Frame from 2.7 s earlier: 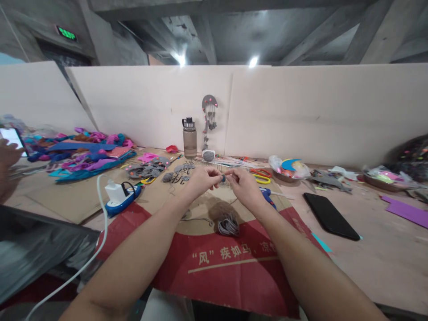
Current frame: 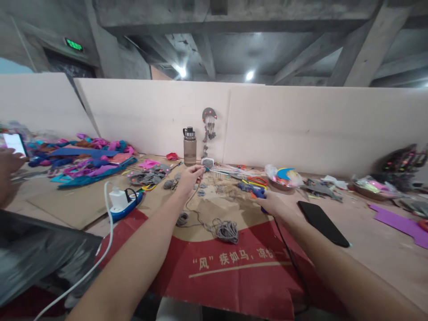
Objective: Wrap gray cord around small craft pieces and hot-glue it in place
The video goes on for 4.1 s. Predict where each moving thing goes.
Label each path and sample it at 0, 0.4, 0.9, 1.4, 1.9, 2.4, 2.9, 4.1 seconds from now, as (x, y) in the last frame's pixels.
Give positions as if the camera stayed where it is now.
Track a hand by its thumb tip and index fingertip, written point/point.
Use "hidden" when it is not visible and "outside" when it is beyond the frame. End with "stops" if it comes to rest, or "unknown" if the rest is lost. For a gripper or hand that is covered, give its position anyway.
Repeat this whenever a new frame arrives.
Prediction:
blue hot glue gun: (257, 193) (237, 172) (236, 176) (234, 177) (233, 177) (233, 178) (233, 178) (262, 200)
small cord-wrapped craft piece: (203, 169) (208, 171) (212, 174) (213, 174) (211, 173) (211, 173) (212, 173) (220, 180)
left hand: (207, 168)/(205, 171) (208, 169)/(206, 174) (212, 174)/(209, 177) (214, 174)/(211, 177) (212, 173)/(208, 177) (211, 173)/(208, 176) (213, 175)/(210, 177) (220, 179)/(221, 179)
right hand: (252, 196)/(255, 196) (231, 181)/(234, 175) (232, 186)/(232, 175) (232, 187)/(231, 179) (233, 187)/(231, 179) (233, 188)/(231, 180) (232, 188)/(230, 179) (221, 182)/(228, 179)

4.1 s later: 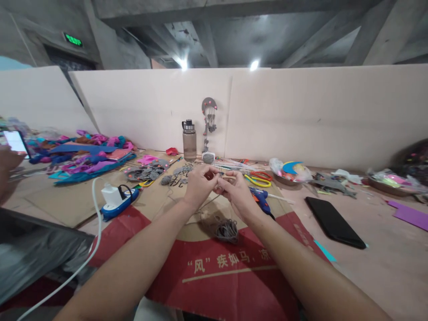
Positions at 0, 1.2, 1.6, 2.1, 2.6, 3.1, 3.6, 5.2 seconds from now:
small cord-wrapped craft piece: (219, 177) (224, 178) (224, 179) (227, 182) (227, 185) (225, 184) (226, 187) (196, 160)
left hand: (219, 175)/(220, 175) (224, 177)/(222, 177) (225, 179)/(222, 179) (230, 181)/(227, 181) (229, 187)/(228, 184) (227, 184)/(226, 187) (228, 186)/(228, 189) (201, 160)/(199, 161)
right hand: (219, 179)/(228, 175) (228, 178)/(230, 182) (227, 178)/(227, 180) (231, 181)/(231, 185) (232, 183)/(232, 186) (228, 186)/(227, 187) (230, 187)/(231, 189) unknown

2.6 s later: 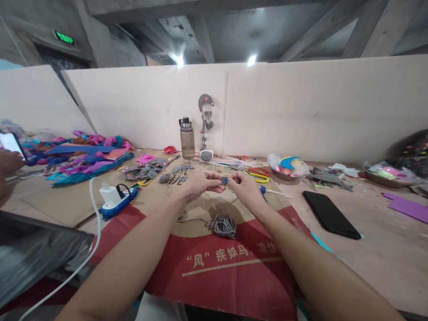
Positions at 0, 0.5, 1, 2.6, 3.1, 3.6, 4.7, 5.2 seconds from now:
blue hot glue gun: (263, 191) (263, 191) (263, 191) hidden (239, 165) (234, 169) (232, 170) (240, 167)
small cord-wrapped craft piece: (225, 181) (223, 181) (224, 184) (193, 157) (206, 163) stops
left hand: (226, 183)/(225, 181) (225, 181)/(224, 184) (226, 182)/(226, 185) (198, 157)/(196, 158) (205, 163)/(204, 166) (208, 165)/(207, 167) (211, 165)/(208, 168) (208, 165)/(205, 166)

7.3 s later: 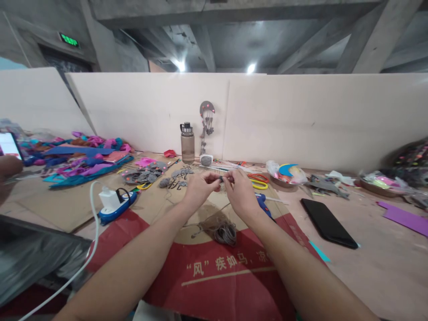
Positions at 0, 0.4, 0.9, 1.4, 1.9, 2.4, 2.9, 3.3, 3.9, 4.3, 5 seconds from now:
small cord-wrapped craft piece: (221, 179) (221, 180) (219, 180) (221, 179) (221, 181) (224, 183) (224, 184) (224, 185) (225, 187) (223, 189) (223, 190)
left hand: (222, 181)/(223, 180) (222, 181)/(224, 182) (220, 180)/(220, 183) (220, 178)/(219, 179) (221, 179)/(220, 181) (227, 183)/(225, 183) (226, 181)/(223, 184) (225, 184)/(222, 185) (227, 185)/(225, 187) (224, 189)/(222, 191) (224, 190)/(223, 192)
right hand: (226, 178)/(224, 179) (225, 178)/(224, 179) (224, 180)/(223, 182) (223, 181)/(224, 185) (225, 179)/(227, 181) (227, 182)/(229, 185) (226, 183)/(226, 186) (225, 184)/(226, 188) (226, 186)/(226, 190) (225, 188)/(226, 193) (226, 189)/(226, 193)

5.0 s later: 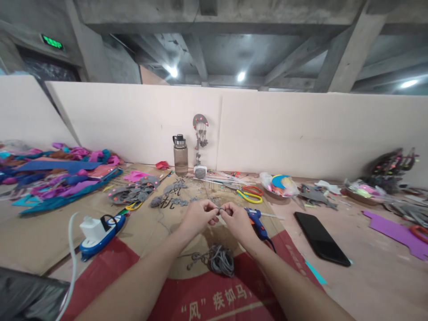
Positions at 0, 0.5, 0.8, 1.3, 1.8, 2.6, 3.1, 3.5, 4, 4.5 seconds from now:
blue hot glue gun: (256, 220) (256, 220) (256, 220) (256, 220) (256, 220) (240, 185) (234, 195) (230, 197) stops
small cord-wrapped craft piece: (219, 211) (221, 211) (216, 205) (188, 183) (179, 183) (199, 186) (203, 189) stops
gray cord bundle: (221, 260) (221, 260) (221, 260) (223, 261) (221, 270) (224, 260) stops
left hand: (219, 211)/(218, 213) (224, 211)/(221, 212) (220, 204)/(216, 206) (189, 183)/(189, 186) (179, 181)/(179, 181) (200, 186)/(199, 190) (201, 189)/(201, 192) stops
right hand: (221, 210)/(221, 214) (221, 209)/(222, 213) (218, 210)/(219, 207) (218, 205)/(219, 209) (216, 260)/(216, 268) (230, 198)/(235, 193) (228, 205)/(228, 201) (226, 207)/(224, 200) stops

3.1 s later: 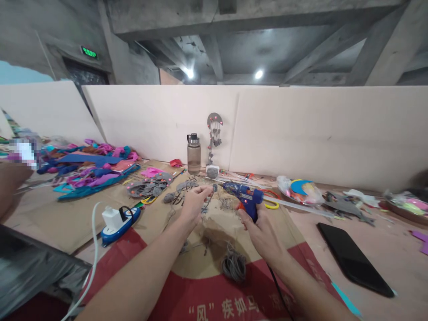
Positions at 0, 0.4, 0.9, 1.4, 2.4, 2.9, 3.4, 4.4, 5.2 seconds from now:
blue hot glue gun: (248, 197) (243, 199) (241, 201) (242, 200) (241, 202) (241, 200) (258, 208) (268, 224) (268, 224)
small cord-wrapped craft piece: (215, 188) (214, 188) (216, 189) (217, 189) (217, 188) (216, 189) (215, 187) (221, 192) (224, 198)
left hand: (214, 188)/(213, 191) (214, 189)/(212, 191) (216, 190)/(214, 193) (215, 190)/(215, 192) (215, 190)/(215, 192) (214, 189)/(214, 193) (214, 187)/(214, 190) (219, 191)/(219, 193) (223, 196)/(223, 199)
right hand: (242, 208)/(241, 204) (239, 210)/(237, 202) (238, 210)/(236, 202) (237, 211)/(236, 201) (236, 213)/(235, 203) (237, 212)/(237, 203) (260, 214)/(269, 218) (225, 194)/(225, 198) (227, 196)/(226, 197)

